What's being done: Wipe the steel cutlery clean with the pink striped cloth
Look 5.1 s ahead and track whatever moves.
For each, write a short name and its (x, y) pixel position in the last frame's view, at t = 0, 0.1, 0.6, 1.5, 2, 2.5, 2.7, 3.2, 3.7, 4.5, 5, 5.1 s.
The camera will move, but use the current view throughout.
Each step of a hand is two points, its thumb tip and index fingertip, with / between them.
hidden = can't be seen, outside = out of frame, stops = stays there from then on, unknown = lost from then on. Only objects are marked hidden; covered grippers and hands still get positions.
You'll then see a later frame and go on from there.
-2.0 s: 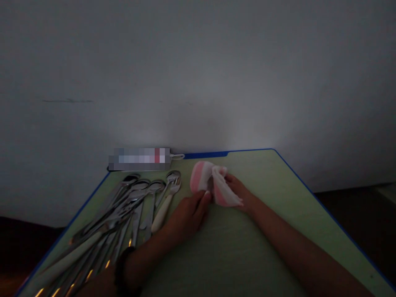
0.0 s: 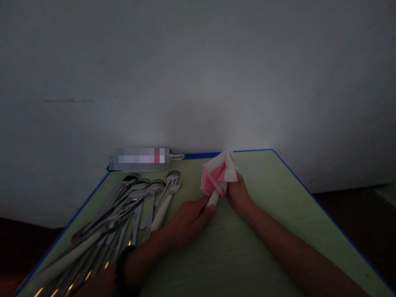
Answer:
pink and white striped cloth: (218, 173) (219, 173) (230, 173) (213, 174) (211, 178) (211, 176) (212, 176) (207, 178) (208, 178) (213, 179) (207, 182) (210, 180)
steel fork with cream handle: (214, 197) (214, 197) (210, 182) (208, 191) (208, 185) (208, 185) stops
left hand: (215, 207)/(213, 217) (215, 207)/(214, 218) (204, 194)/(208, 206) (211, 197)/(209, 211) (209, 202)/(207, 218) (206, 197)/(208, 211) (211, 200)/(213, 204) (208, 192)/(206, 216) (212, 198)/(207, 214) (215, 204)/(206, 218) stops
right hand: (222, 174)/(219, 173) (223, 172)/(220, 172) (239, 163)/(228, 166) (223, 167)/(214, 170) (218, 174)/(211, 176) (219, 173)/(213, 179) (218, 171)/(212, 177) (209, 185)/(207, 183) (212, 182)/(205, 182) (217, 175)/(210, 176) (207, 191)/(204, 187) (211, 183)/(206, 181)

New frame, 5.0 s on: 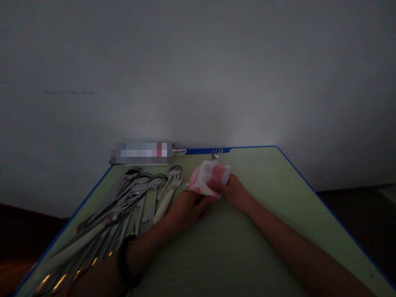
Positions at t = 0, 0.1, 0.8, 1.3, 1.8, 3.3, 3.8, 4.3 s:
pink and white striped cloth: (209, 177) (212, 176) (217, 173) (222, 167) (223, 166) (221, 168) (211, 174) (218, 171)
steel fork with cream handle: (207, 177) (209, 177) (208, 187) (213, 187) (214, 189) (213, 180) (214, 189) (216, 186)
left hand: (214, 197)/(206, 213) (215, 198)/(207, 214) (210, 190)/(212, 198) (212, 192)/(215, 199) (211, 191)/(216, 200) (216, 197)/(217, 197) (217, 197)/(220, 199) (217, 195)/(221, 201)
right hand: (209, 186)/(207, 182) (213, 178)/(208, 176) (217, 177)/(213, 171) (231, 161)/(223, 162) (228, 163)/(220, 163) (229, 166)/(221, 164) (220, 176)/(215, 173) (224, 174)/(222, 170)

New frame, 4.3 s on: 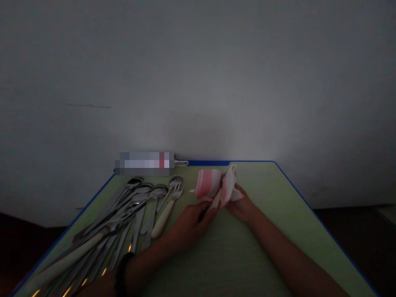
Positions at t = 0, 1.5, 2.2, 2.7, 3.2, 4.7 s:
left hand: (217, 209)/(220, 215) (214, 207)/(214, 217) (212, 204)/(215, 209) (209, 200)/(215, 214) (211, 205)/(212, 224) (215, 209)/(215, 222)
right hand: (224, 187)/(223, 184) (236, 174)/(228, 171) (231, 180)/(227, 176) (229, 179)/(224, 179) (223, 183)/(218, 180) (225, 184)/(220, 184)

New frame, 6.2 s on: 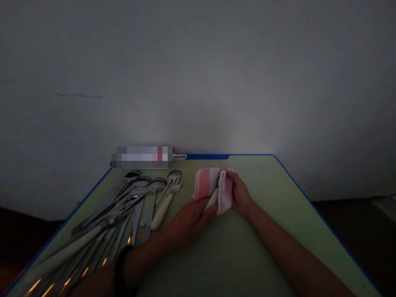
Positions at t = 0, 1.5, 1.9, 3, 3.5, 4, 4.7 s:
pink and white striped cloth: (213, 187) (222, 175) (222, 176) hidden hidden hidden (211, 178)
steel fork with cream handle: (213, 198) (212, 188) (207, 183) (209, 184) (213, 185) (214, 188) (211, 184)
left hand: (216, 207)/(220, 213) (209, 200)/(208, 214) (205, 196)/(208, 207) (209, 198)/(211, 205) (212, 203)/(211, 216) (213, 202)/(209, 221) (213, 199)/(210, 216)
right hand: (226, 172)/(220, 173) (235, 165)/(222, 166) (236, 167)/(226, 167) unknown

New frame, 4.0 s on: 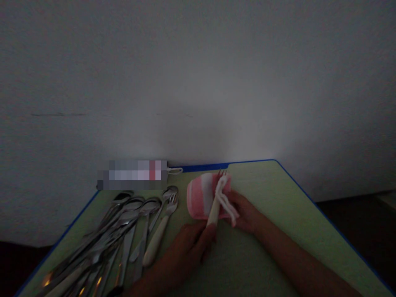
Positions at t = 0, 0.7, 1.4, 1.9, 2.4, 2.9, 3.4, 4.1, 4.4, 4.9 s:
pink and white striped cloth: hidden (210, 196) (214, 193) (208, 205) (208, 198) (205, 201) (209, 199) (220, 185) (215, 189) (209, 204)
left hand: (214, 225)/(212, 248) (214, 221)/(212, 241) (215, 226)/(211, 243) (216, 237)/(214, 247) (218, 231)/(215, 241) (218, 234)/(211, 246) (219, 234)/(213, 247) (218, 231)/(213, 250) (215, 229)/(214, 247) (210, 227)/(206, 250)

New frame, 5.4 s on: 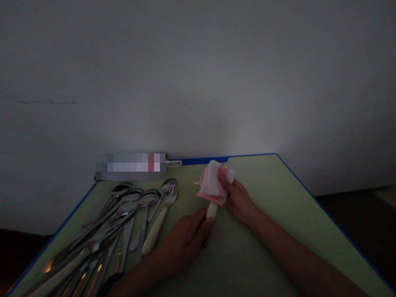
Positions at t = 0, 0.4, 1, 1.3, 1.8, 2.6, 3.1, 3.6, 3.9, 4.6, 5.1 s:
steel fork with cream handle: (213, 206) (208, 206) (211, 208) (214, 205) (208, 209) (212, 208) (210, 211) (212, 213) stops
left hand: (214, 219)/(211, 236) (207, 214)/(210, 231) (211, 220)/(210, 237) (213, 228)/(214, 234) (211, 218)/(211, 231) (214, 222)/(211, 232) (214, 219)/(211, 234) (214, 222)/(210, 238) stops
right hand: (220, 178)/(215, 177) (220, 179)/(218, 174) (219, 181)/(218, 176) (221, 179)/(219, 175) (217, 184)/(216, 178) (225, 175)/(220, 174) (218, 185)/(215, 177) (218, 189)/(218, 178) (222, 180)/(220, 175) (223, 177)/(217, 176) (225, 175)/(219, 173)

